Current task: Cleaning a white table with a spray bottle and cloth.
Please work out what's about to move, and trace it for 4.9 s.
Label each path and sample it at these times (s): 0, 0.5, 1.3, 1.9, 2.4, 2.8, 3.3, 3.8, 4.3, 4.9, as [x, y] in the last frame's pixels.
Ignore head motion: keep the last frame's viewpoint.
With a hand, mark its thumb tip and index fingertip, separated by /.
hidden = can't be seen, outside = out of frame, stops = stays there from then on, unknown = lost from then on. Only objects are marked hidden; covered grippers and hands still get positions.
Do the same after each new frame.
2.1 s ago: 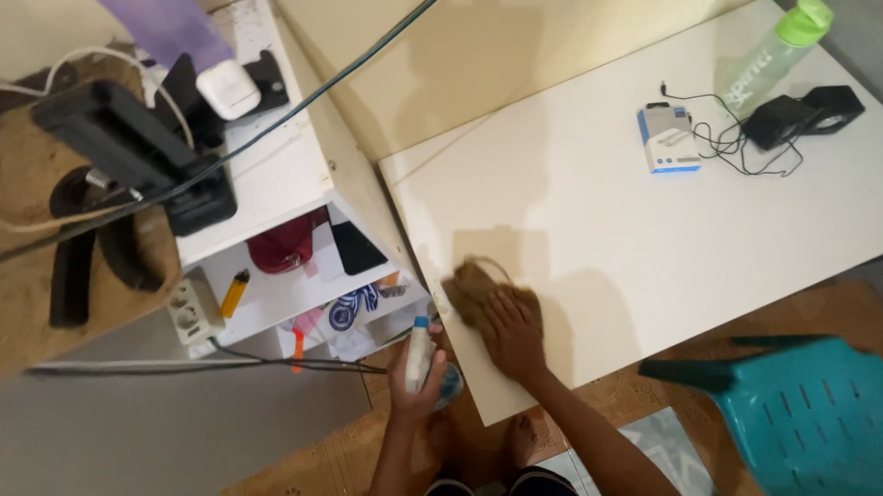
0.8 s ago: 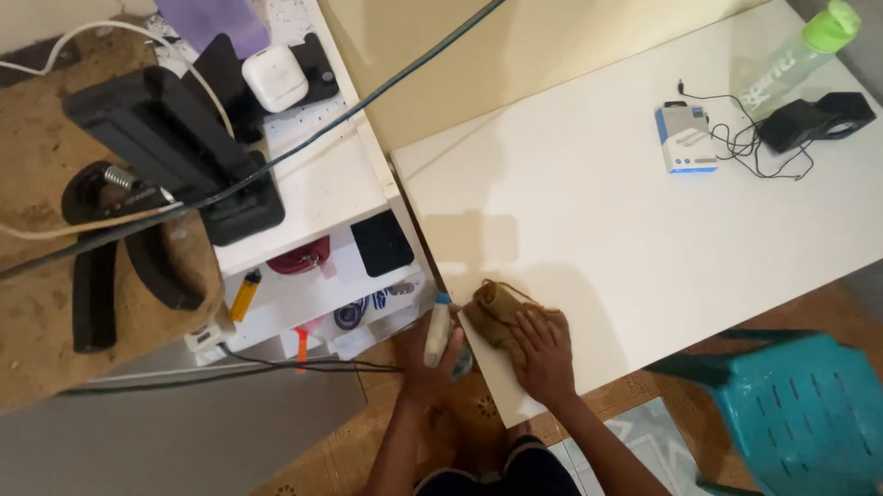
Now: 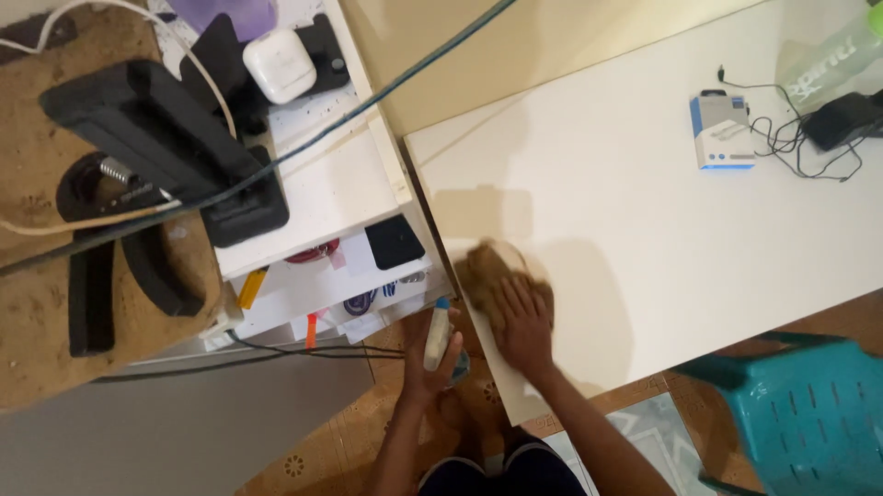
spray bottle with blue nozzle: [441, 344] [434, 352] [441, 338] [414, 332] [398, 339] [425, 335] [417, 351] [437, 355] [435, 336] [489, 298]
brown cloth: [498, 284] [465, 228] [493, 291] [486, 289] [476, 234] [487, 294] [476, 220] [491, 249] [513, 257] [565, 235]
left hand: [458, 336]/[452, 311] [450, 339]/[442, 315] [446, 325]/[441, 303] [432, 328]/[434, 306] [415, 336]/[414, 312] [444, 332]/[445, 310] [446, 339]/[446, 317] [444, 358]/[446, 337] [438, 347]/[441, 332] [503, 314]/[503, 291]
right hand: [495, 315]/[498, 285] [454, 261]/[460, 235] [479, 322]/[487, 294] [470, 320]/[476, 296] [460, 264]/[467, 237] [475, 326]/[481, 301] [467, 249]/[474, 226] [482, 276]/[489, 255] [503, 283]/[514, 259] [565, 262]/[569, 240]

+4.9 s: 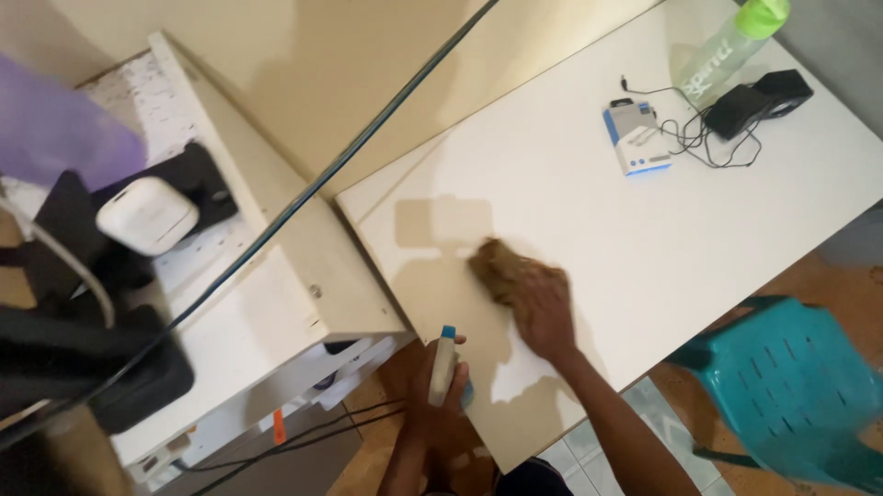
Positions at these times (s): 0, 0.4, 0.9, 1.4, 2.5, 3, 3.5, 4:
spray bottle with blue nozzle: [446, 373] [458, 371] [468, 361] [450, 377] [455, 355] [457, 363] [445, 370] [447, 365]
brown cloth: [512, 276] [538, 198] [544, 265] [483, 231] [485, 278] [567, 201] [470, 263] [472, 232]
left hand: [463, 388]/[459, 362] [476, 361]/[472, 337] [486, 349]/[481, 325] [468, 362]/[460, 337] [473, 342]/[467, 318] [475, 351]/[468, 329] [463, 361]/[457, 335] [463, 354]/[456, 330]
right hand: [518, 303]/[516, 280] [529, 221]/[537, 206] [549, 287]/[549, 266] [486, 254]/[489, 232] [491, 302]/[487, 279] [560, 216]/[570, 198] [475, 290]/[471, 265] [474, 255]/[473, 232]

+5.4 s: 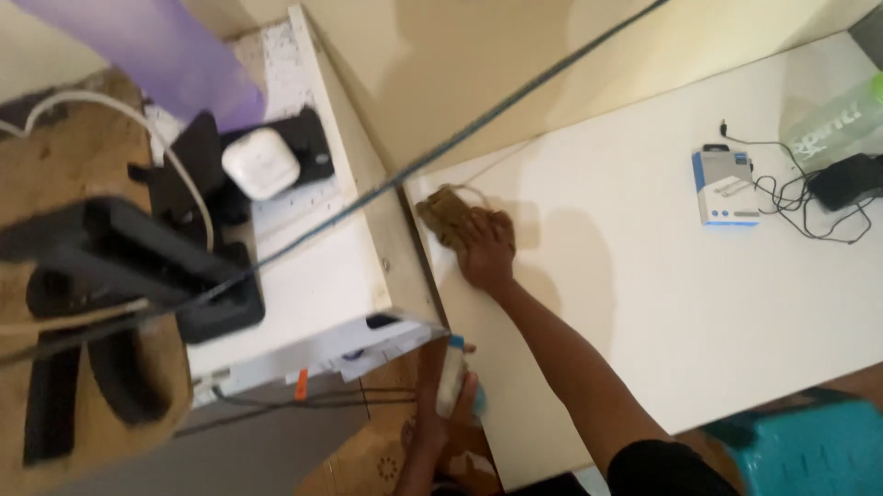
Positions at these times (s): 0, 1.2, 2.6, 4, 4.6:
spray bottle with blue nozzle: [455, 382] [478, 362] [591, 353] [747, 323] [783, 327]
brown cloth: [459, 222] [513, 224] [664, 333] [813, 314] [784, 337]
left hand: [473, 404]/[469, 382] [496, 349]/[492, 332] [612, 356]/[614, 337] [770, 329]/[776, 313] [804, 332]/[813, 317]
right hand: [459, 238]/[461, 220] [508, 241]/[515, 225] [645, 353]/[671, 331] [775, 331]/[815, 314] [761, 360]/[786, 335]

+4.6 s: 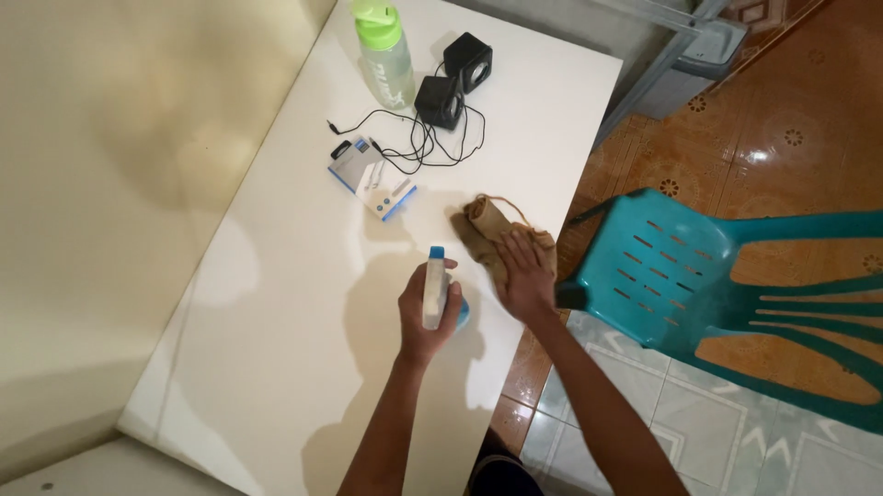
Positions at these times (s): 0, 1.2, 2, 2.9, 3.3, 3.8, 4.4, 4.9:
spray bottle with blue nozzle: [439, 295] [392, 331] [342, 412] [330, 407] [315, 440] [297, 455] [291, 457] [287, 435]
brown cloth: [502, 240] [530, 165] [480, 281] [420, 354] [444, 294] [392, 383] [396, 280] [383, 368]
left hand: [455, 284]/[451, 267] [408, 313]/[401, 297] [359, 398]/[354, 380] [343, 387]/[335, 369] [328, 421]/[320, 404] [312, 436]/[300, 421] [303, 438]/[292, 421] [300, 413]/[286, 399]
right hand: [503, 271]/[502, 237] [516, 199]/[528, 170] [475, 309]/[485, 278] [424, 378]/[412, 357] [443, 319]/[444, 284] [404, 402]/[398, 375] [396, 300]/[397, 275] [394, 387]/[381, 366]

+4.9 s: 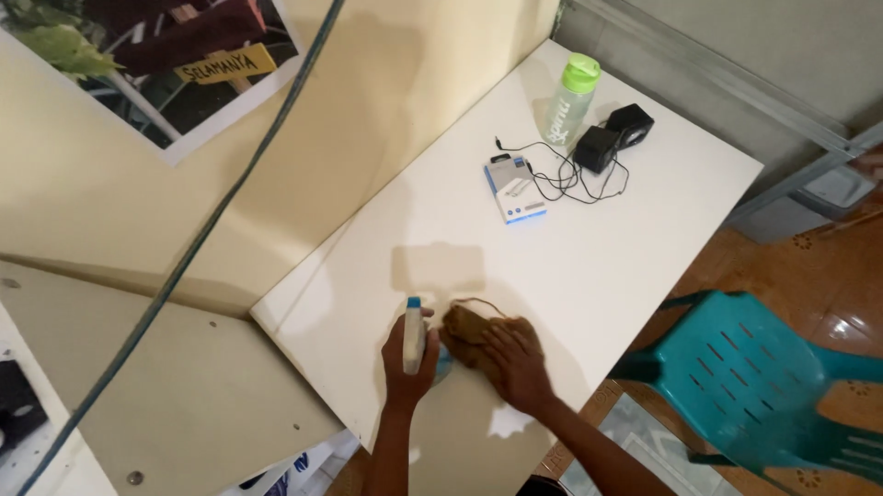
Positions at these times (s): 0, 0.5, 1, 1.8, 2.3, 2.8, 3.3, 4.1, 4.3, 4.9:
spray bottle with blue nozzle: [418, 343] [406, 382] [406, 373] [393, 366] [398, 355] [399, 343] [354, 341] [343, 311] [348, 307] [332, 321]
brown cloth: [483, 338] [516, 253] [460, 339] [483, 251] [465, 267] [457, 284] [391, 223] [442, 234] [446, 233] [404, 206]
left hand: [434, 330]/[428, 313] [421, 369]/[416, 351] [420, 361]/[414, 342] [404, 352]/[398, 336] [411, 341]/[404, 325] [412, 327]/[405, 311] [363, 324]/[357, 310] [353, 296]/[346, 281] [359, 291]/[354, 277] [343, 303]/[335, 289]
right hand: [486, 358]/[482, 334] [510, 268]/[515, 250] [458, 362]/[458, 339] [479, 271]/[483, 248] [465, 295]/[471, 267] [453, 316]/[461, 276] [388, 247]/[391, 214] [444, 258]/[445, 235] [446, 253]/[448, 229] [393, 217]/[399, 199]

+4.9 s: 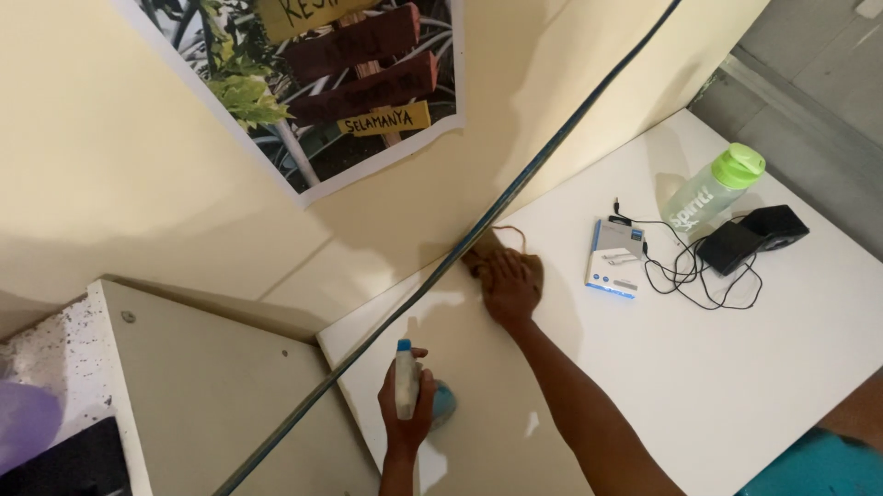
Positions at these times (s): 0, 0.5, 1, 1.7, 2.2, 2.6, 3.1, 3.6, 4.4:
spray bottle with blue nozzle: [413, 387] [423, 377] [409, 380] [422, 372] [411, 378] [413, 371] [438, 355] [461, 358] [468, 403]
brown cloth: [498, 263] [488, 295] [471, 256] [469, 293] [451, 261] [465, 257] [487, 316] [523, 329] [535, 315]
left hand: [427, 371]/[421, 353] [438, 363]/[433, 345] [424, 361]/[417, 344] [439, 358]/[435, 341] [426, 365]/[418, 348] [428, 354]/[423, 341] [454, 341]/[448, 325] [471, 318]/[468, 316] [486, 372]/[483, 357]
right hand: [485, 272]/[494, 254] [483, 315]/[487, 294] [463, 267]/[464, 256] [461, 306]/[466, 285] [453, 270]/[447, 264] [460, 261]/[465, 250] [483, 332]/[481, 320] [523, 351]/[526, 327] [554, 319]/[546, 309]

